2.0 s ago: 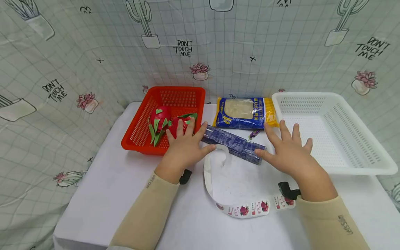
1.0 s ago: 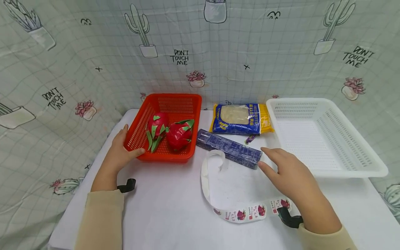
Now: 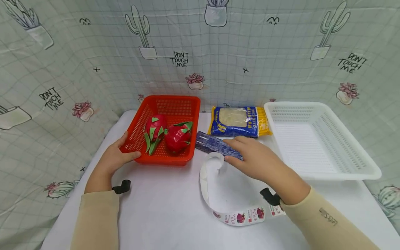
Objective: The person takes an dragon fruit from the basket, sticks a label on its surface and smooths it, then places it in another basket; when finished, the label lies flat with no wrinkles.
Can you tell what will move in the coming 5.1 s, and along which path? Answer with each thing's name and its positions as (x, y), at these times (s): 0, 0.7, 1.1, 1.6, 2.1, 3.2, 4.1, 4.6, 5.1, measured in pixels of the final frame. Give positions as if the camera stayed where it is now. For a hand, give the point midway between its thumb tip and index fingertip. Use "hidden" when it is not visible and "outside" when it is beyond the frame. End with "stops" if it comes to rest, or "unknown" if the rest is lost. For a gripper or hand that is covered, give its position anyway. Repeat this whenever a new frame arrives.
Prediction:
red dragon fruit with green tips: (177, 138) (177, 138) (175, 139) (175, 140) (174, 140) (171, 141) (171, 141) (171, 140) (175, 129)
right hand: (225, 150) (188, 141) (178, 141) (178, 142) (175, 145) (170, 148) (170, 147) (170, 147) (175, 139)

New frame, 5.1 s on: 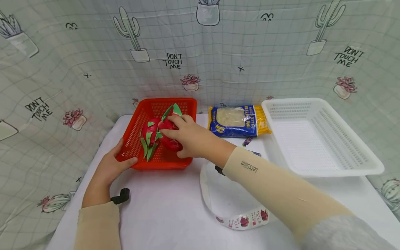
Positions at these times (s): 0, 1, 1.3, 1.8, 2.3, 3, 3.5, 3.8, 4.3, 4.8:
red dragon fruit with green tips: (171, 133) (205, 144) (219, 149) (236, 165) (244, 178) (236, 187) (234, 183) stops
right hand: (172, 143) (203, 157) (216, 160) (233, 176) (241, 190) (234, 200) (230, 196) (233, 196) stops

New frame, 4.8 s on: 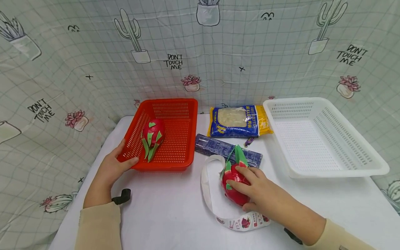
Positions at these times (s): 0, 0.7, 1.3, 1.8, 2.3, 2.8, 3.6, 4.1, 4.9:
red dragon fruit with green tips: (238, 183) (252, 191) stops
white strip of printed labels: (221, 220) (221, 220) (221, 220) (221, 220) (210, 200) (214, 204) (229, 207) (226, 211) (226, 215)
white dragon fruit label sticker: (284, 213) (284, 213) (284, 213) (284, 213) (287, 211) (280, 214) (252, 167) (247, 158) (249, 165)
left hand: (135, 146) (135, 147) (179, 150) (266, 212) (273, 231) (269, 227) (245, 182) (242, 174) (242, 170)
right hand: (236, 196) (244, 178) (273, 171) (280, 173) (280, 174) (287, 175) (280, 172) (270, 172) (248, 177)

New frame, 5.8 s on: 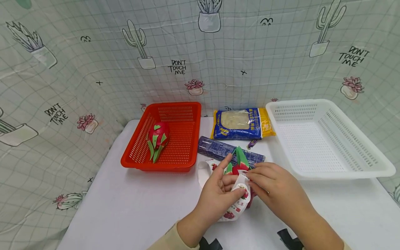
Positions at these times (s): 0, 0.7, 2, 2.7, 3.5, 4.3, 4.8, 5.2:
red dragon fruit with green tips: (239, 176) (239, 176) (239, 176) (239, 176) (239, 176) (239, 176) (239, 176) (240, 187)
white strip of printed labels: (227, 216) (228, 214) (229, 220) (230, 221) (232, 222) (232, 224) (236, 238) (234, 245)
white dragon fruit label sticker: (244, 175) (243, 176) (250, 176) (252, 176) (258, 171) (270, 172) (274, 172) (259, 168)
left hand: (240, 170) (236, 169) (248, 179) (249, 180) (251, 182) (252, 184) (260, 211) (240, 178)
right hand: (248, 180) (247, 178) (249, 184) (253, 182) (261, 175) (275, 166) (282, 164) (268, 167)

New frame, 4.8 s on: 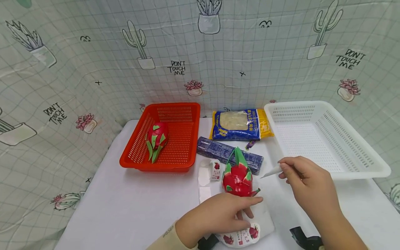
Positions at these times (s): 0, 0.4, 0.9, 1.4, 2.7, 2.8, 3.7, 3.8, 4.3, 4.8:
white dragon fruit label sticker: (272, 172) (257, 168) (250, 175) (245, 174) (237, 180) stops
left hand: (258, 210) (239, 178) (241, 181) (238, 180) (237, 184) stops
right hand: (280, 164) (266, 167) (258, 177) (251, 176) (242, 194) (241, 195) (238, 183) (240, 183) (240, 182) (235, 184)

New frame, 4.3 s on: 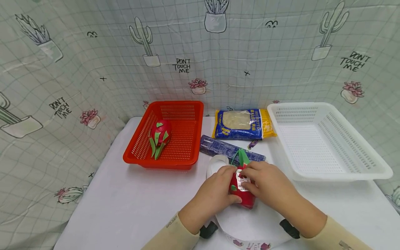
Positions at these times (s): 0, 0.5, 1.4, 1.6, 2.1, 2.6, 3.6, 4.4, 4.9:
red dragon fruit with green tips: (242, 185) (241, 187) (243, 186) (243, 186) (243, 186) (248, 190) (245, 187) (309, 172) (332, 163)
white dragon fruit label sticker: (242, 180) (240, 178) (244, 181) (245, 181) (244, 181) (248, 185) hidden hidden hidden
left hand: (240, 183) (240, 183) (240, 183) (240, 183) (240, 183) (244, 184) (233, 179) (270, 169) (294, 156)
right hand: (243, 181) (238, 182) (246, 180) (247, 180) (247, 180) (247, 175) (239, 188) (301, 170) (325, 160)

